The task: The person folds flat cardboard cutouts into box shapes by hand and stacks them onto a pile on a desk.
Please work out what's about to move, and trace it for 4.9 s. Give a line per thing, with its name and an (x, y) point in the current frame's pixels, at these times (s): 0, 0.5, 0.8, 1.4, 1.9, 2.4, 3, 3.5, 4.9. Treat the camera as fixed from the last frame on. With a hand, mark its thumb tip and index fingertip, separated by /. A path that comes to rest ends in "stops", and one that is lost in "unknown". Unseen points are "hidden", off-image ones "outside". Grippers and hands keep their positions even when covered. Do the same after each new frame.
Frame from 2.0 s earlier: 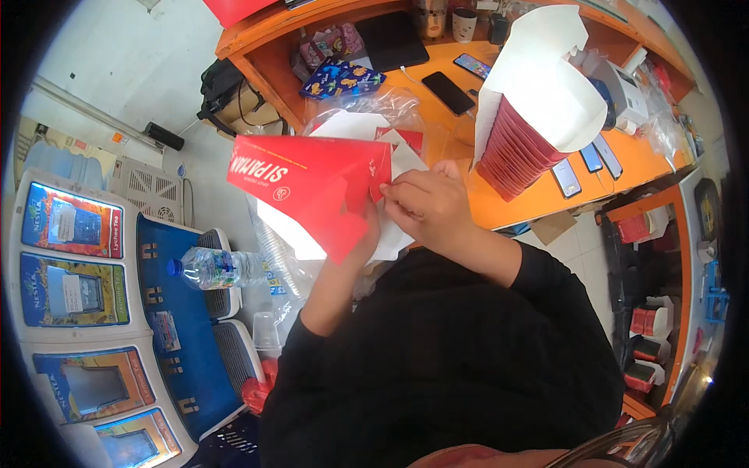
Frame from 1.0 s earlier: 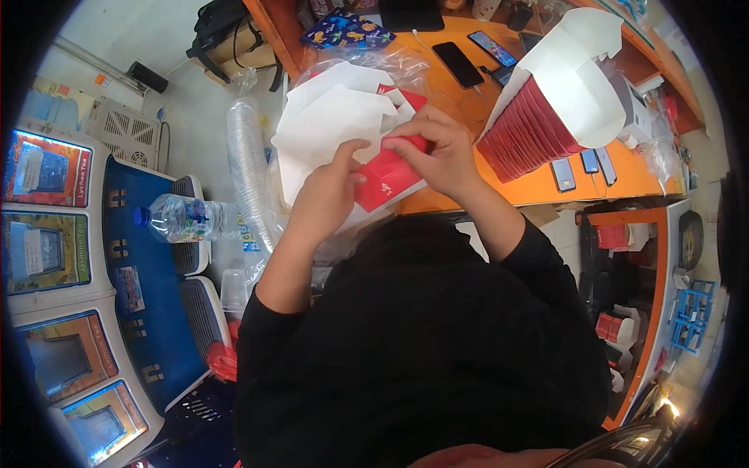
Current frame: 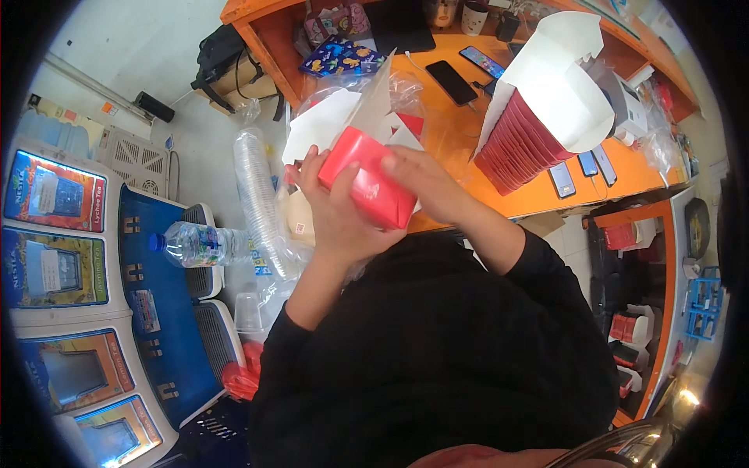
red and white cardboard food box: (366, 164) (450, 142) (711, 152) (573, 53) (574, 72) (579, 81) (568, 90) stops
red and white cardboard food box: (318, 126) (318, 126) (318, 126) (318, 126) (318, 126) (318, 126) (367, 154) (370, 160) (397, 129)
left hand: (406, 213)/(348, 161) (403, 187)/(321, 181) (509, 171)/(529, 142) (545, 147)/(543, 136) (541, 156)/(549, 149) (546, 154)/(546, 143) (417, 150)/(380, 147) (377, 152)/(380, 151) (374, 186)/(377, 178)
right hand: (378, 164)/(364, 170) (543, 218)/(511, 195) (697, 193)/(683, 166) (560, 98)/(565, 96) (543, 114)/(551, 124) (529, 125)/(541, 122) (519, 179)/(510, 135) (477, 192)/(468, 147) (421, 166)/(422, 127)

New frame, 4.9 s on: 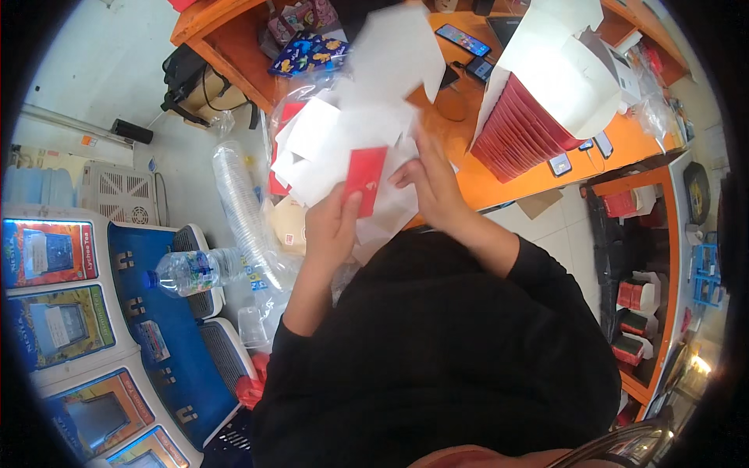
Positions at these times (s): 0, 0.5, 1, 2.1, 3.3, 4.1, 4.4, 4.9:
red and white cardboard food box: (369, 135) (359, 166) (358, 166) (334, 131) (297, 186) (321, 176) (321, 192) (318, 187)
left hand: (355, 194)/(358, 183) (388, 227)/(373, 201) (362, 189)/(366, 186) (372, 180)/(370, 174) (345, 166)/(332, 145) (337, 203)/(349, 185) (344, 204)/(343, 174) (349, 206)/(356, 163)
right hand: (403, 165)/(399, 124) (379, 198)/(377, 196) (377, 187)/(375, 187) (382, 154)/(394, 137) (371, 184)/(359, 167) (372, 198)/(363, 167) (381, 170)/(377, 156) (377, 195)/(374, 189)

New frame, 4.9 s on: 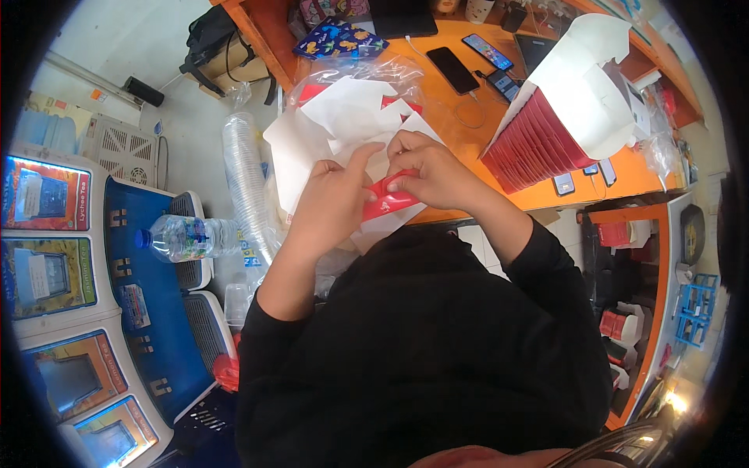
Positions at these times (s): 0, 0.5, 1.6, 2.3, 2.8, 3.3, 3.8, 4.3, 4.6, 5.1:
red and white cardboard food box: (339, 164) (355, 151) (396, 150) (504, 126) (701, 110) (617, 71) (620, 87) (603, 70) (593, 69) (574, 76)
stack of nested red boxes: (536, 143) (536, 143) (536, 143) (536, 143) (536, 143) (536, 143) (536, 143) (543, 143) (535, 136) (523, 131)
left hand: (363, 190)/(378, 148) (372, 188)/(381, 149) (417, 210)/(372, 143) (397, 165)/(317, 166) (556, 156)/(571, 135) (564, 151)/(563, 143) (558, 162)/(566, 155) (529, 101)/(515, 68) (513, 66)/(513, 56) (495, 65)/(490, 64)
right hand: (392, 184)/(391, 177) (389, 187)/(392, 183) (402, 154)/(388, 159) (587, 210)/(550, 192) (686, 110)/(683, 108) (579, 110)/(588, 107) (551, 114)/(558, 134) (604, 76)/(587, 98) (601, 93)/(588, 118) (591, 98)/(585, 108)

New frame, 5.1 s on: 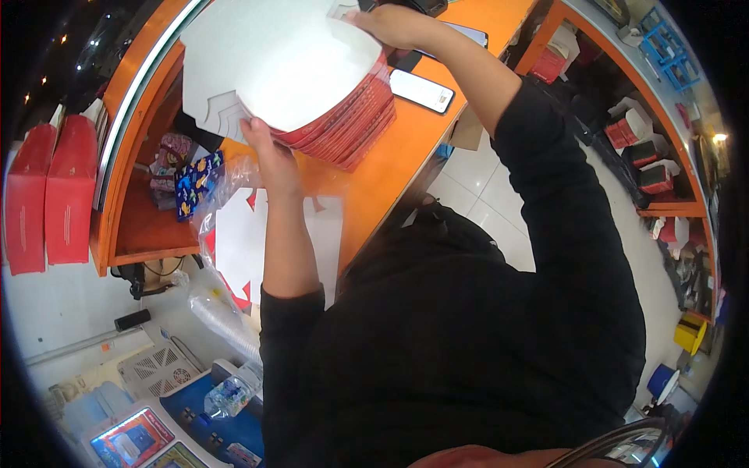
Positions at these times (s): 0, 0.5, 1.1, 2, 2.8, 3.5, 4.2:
red and white cardboard food box: (287, 58) (265, 85) stops
red and white cardboard food box: (252, 246) (273, 245) (253, 252) (227, 282) (270, 254) (234, 249) (264, 302)
left hand: (250, 126)/(260, 115) (297, 184)/(277, 207) (246, 248)/(249, 238) (240, 294)/(239, 267) (288, 272)/(290, 263) (284, 264)/(282, 261) (218, 301)/(222, 274)
right hand: (358, 22)/(371, 31) (358, 178)/(361, 191) (321, 262)/(295, 231) (281, 304)/(247, 281) (281, 222)/(269, 216) (277, 244)/(277, 217) (299, 240)/(264, 209)

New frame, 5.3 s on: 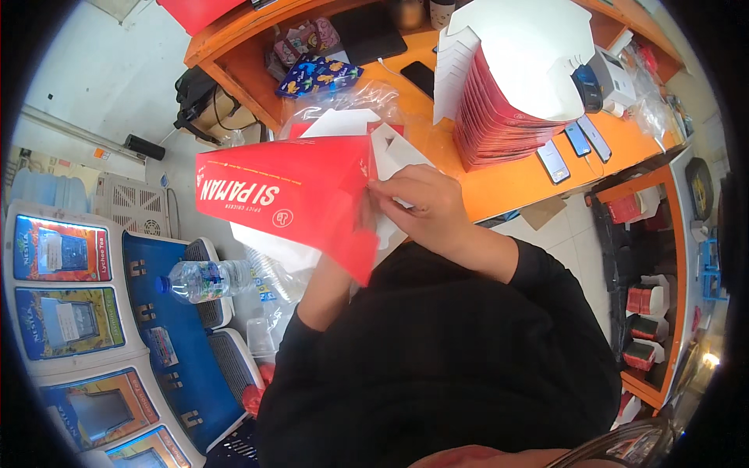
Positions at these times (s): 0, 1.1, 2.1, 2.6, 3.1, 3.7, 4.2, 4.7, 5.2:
red and white cardboard food box: (298, 199) (340, 189) (384, 165) (363, 177) (432, 141) (678, 115) (554, 46) (535, 50) (550, 62)
left hand: (359, 187)/(355, 171) (359, 210)/(360, 175) (413, 239)/(339, 184) (414, 231)/(349, 188) (420, 201)/(336, 187) (494, 115)/(505, 93) (527, 139)/(531, 126) (520, 137)/(528, 135) (541, 135)/(534, 130)
right hand: (381, 200)/(373, 184) (387, 200)/(387, 191) (401, 179)/(391, 192) (378, 205)/(369, 200) (496, 214)/(481, 189) unknown

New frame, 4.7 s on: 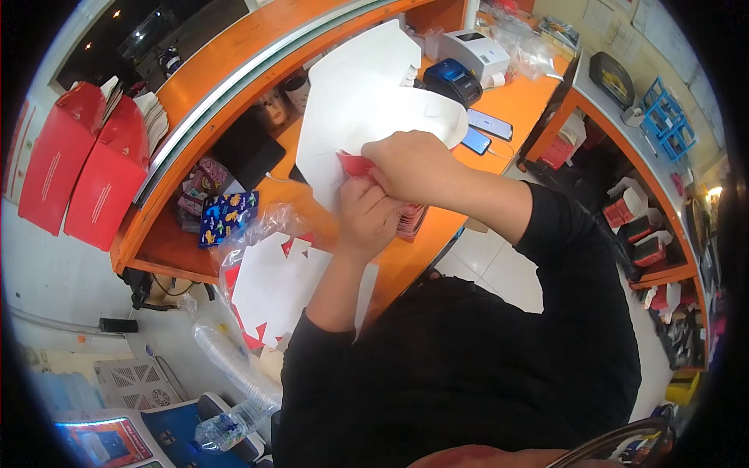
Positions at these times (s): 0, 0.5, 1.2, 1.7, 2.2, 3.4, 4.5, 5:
red and white cardboard food box: (369, 117) (386, 122) (380, 149) stops
red and white cardboard food box: (287, 287) (287, 287) (293, 288) (285, 296) (266, 303) (255, 292) (270, 295) (218, 322)
left hand: (400, 204)/(404, 200) (413, 196)/(406, 193) (319, 281)/(321, 285) (313, 286)/(317, 286) (255, 310)/(256, 299) (294, 337)/(299, 324) (317, 327)/(311, 318) (226, 339)/(224, 317)
right hand: (377, 173)/(377, 165) (355, 207)/(380, 190) (346, 273)/(344, 258) (332, 298)/(327, 281) (320, 304)/(307, 270) (323, 298)/(302, 272) (315, 307)/(318, 276) (314, 290)/(286, 269)

